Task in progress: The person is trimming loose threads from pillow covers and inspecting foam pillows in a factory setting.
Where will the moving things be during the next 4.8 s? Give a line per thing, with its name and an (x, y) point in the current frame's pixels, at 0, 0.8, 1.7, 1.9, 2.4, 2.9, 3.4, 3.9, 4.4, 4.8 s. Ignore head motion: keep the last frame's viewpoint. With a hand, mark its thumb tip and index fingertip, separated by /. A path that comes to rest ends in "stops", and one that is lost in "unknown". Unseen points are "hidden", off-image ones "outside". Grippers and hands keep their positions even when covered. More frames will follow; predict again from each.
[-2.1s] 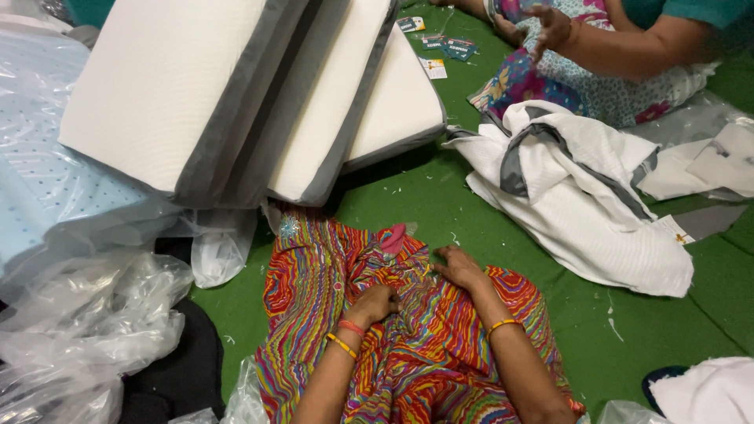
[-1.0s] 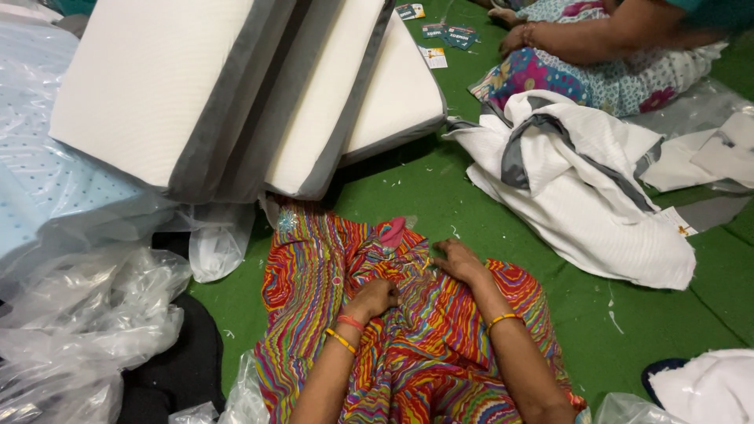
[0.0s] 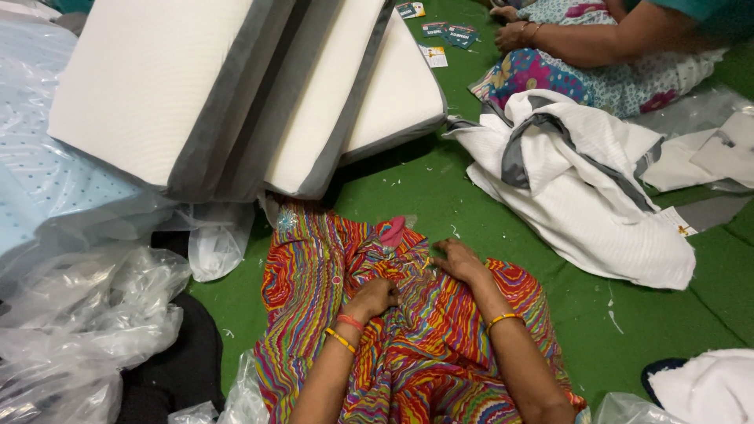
left hand: (400, 302)/(397, 297) (402, 303)/(397, 297) (401, 301)/(395, 295) (401, 302)/(395, 296) (402, 303)/(397, 298) (402, 303)/(396, 296) (401, 303)/(395, 297) (398, 302)/(395, 296) (374, 268)/(365, 263) (318, 243)/(308, 235)

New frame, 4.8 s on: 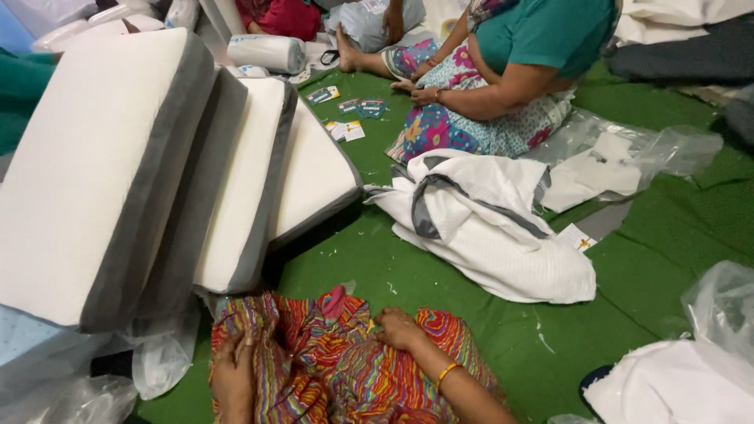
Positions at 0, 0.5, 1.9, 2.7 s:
left hand: (249, 340)/(240, 331) (260, 328)/(249, 322) outside outside
right hand: (373, 339)/(375, 321) (383, 357)/(383, 349) (391, 344)/(410, 340) (393, 338)/(399, 333)

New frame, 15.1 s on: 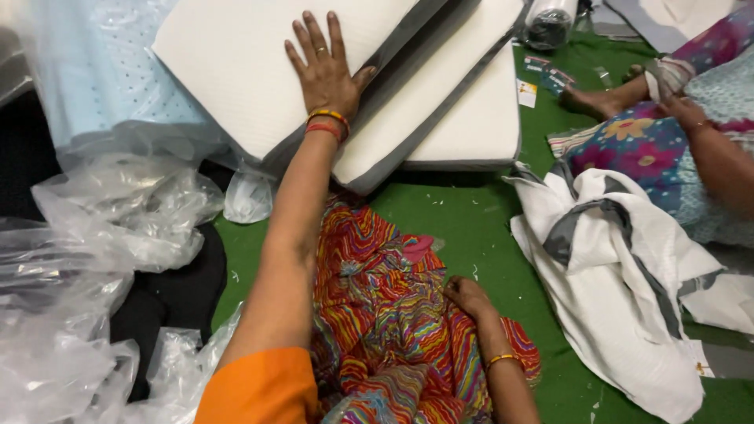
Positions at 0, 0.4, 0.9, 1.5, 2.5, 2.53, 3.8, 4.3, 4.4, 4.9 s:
left hand: (375, 67)/(326, 13) (376, 62)/(329, 10) (379, 61)/(332, 8) (376, 70)/(330, 16) (374, 73)/(328, 19) (374, 73)/(327, 19) (372, 57)/outside (373, 76)/(324, 10) (373, 82)/(325, 13) (369, 108)/(330, 42)

